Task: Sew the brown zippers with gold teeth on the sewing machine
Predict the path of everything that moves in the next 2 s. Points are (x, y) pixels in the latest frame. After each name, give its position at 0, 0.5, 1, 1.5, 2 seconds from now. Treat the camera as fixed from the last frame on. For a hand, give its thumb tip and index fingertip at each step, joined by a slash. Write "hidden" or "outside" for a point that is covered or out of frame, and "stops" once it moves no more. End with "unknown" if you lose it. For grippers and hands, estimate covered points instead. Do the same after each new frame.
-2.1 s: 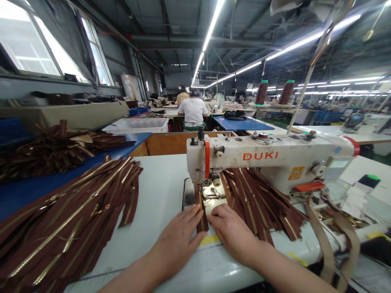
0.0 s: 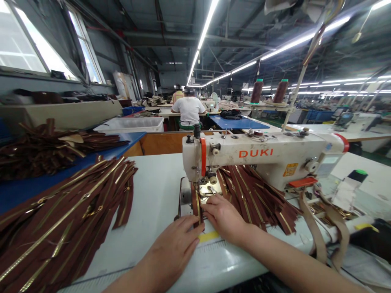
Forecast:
brown zipper with gold teeth: (197, 205) (197, 204) (196, 198) (196, 192) (195, 188)
left hand: (195, 237)/(207, 228) (197, 240)/(208, 228) (198, 227)/(204, 217) (196, 216)/(200, 204) (194, 206)/(199, 199)
right hand: (205, 211)/(203, 214) (203, 218)/(204, 222) (202, 209)/(204, 213) (202, 205)/(202, 207) (202, 203)/(202, 205)

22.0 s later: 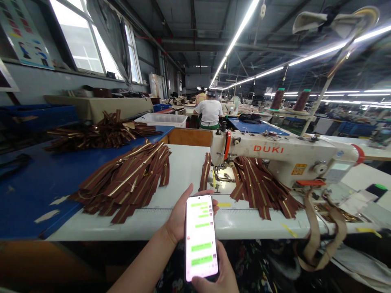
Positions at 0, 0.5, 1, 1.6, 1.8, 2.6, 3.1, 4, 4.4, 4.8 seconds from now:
right hand: (197, 279)/(202, 241) (195, 279)/(203, 240) (195, 277)/(203, 241) (190, 274)/(200, 242) (191, 273)/(201, 242) (196, 276)/(201, 242) (195, 277)/(201, 243) (193, 276)/(200, 241) (193, 277)/(200, 241) (198, 275)/(201, 241)

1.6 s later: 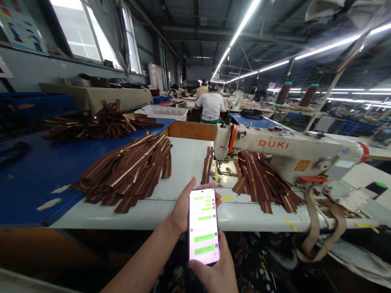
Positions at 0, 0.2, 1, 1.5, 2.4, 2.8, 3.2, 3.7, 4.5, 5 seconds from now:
right hand: (193, 263)/(203, 233) (194, 262)/(203, 233) (198, 264)/(203, 233) (198, 266)/(204, 234) (196, 265)/(202, 231) (196, 265)/(202, 232) (201, 263)/(204, 231) (204, 255)/(205, 229) (208, 256)/(206, 232) (198, 250)/(201, 227)

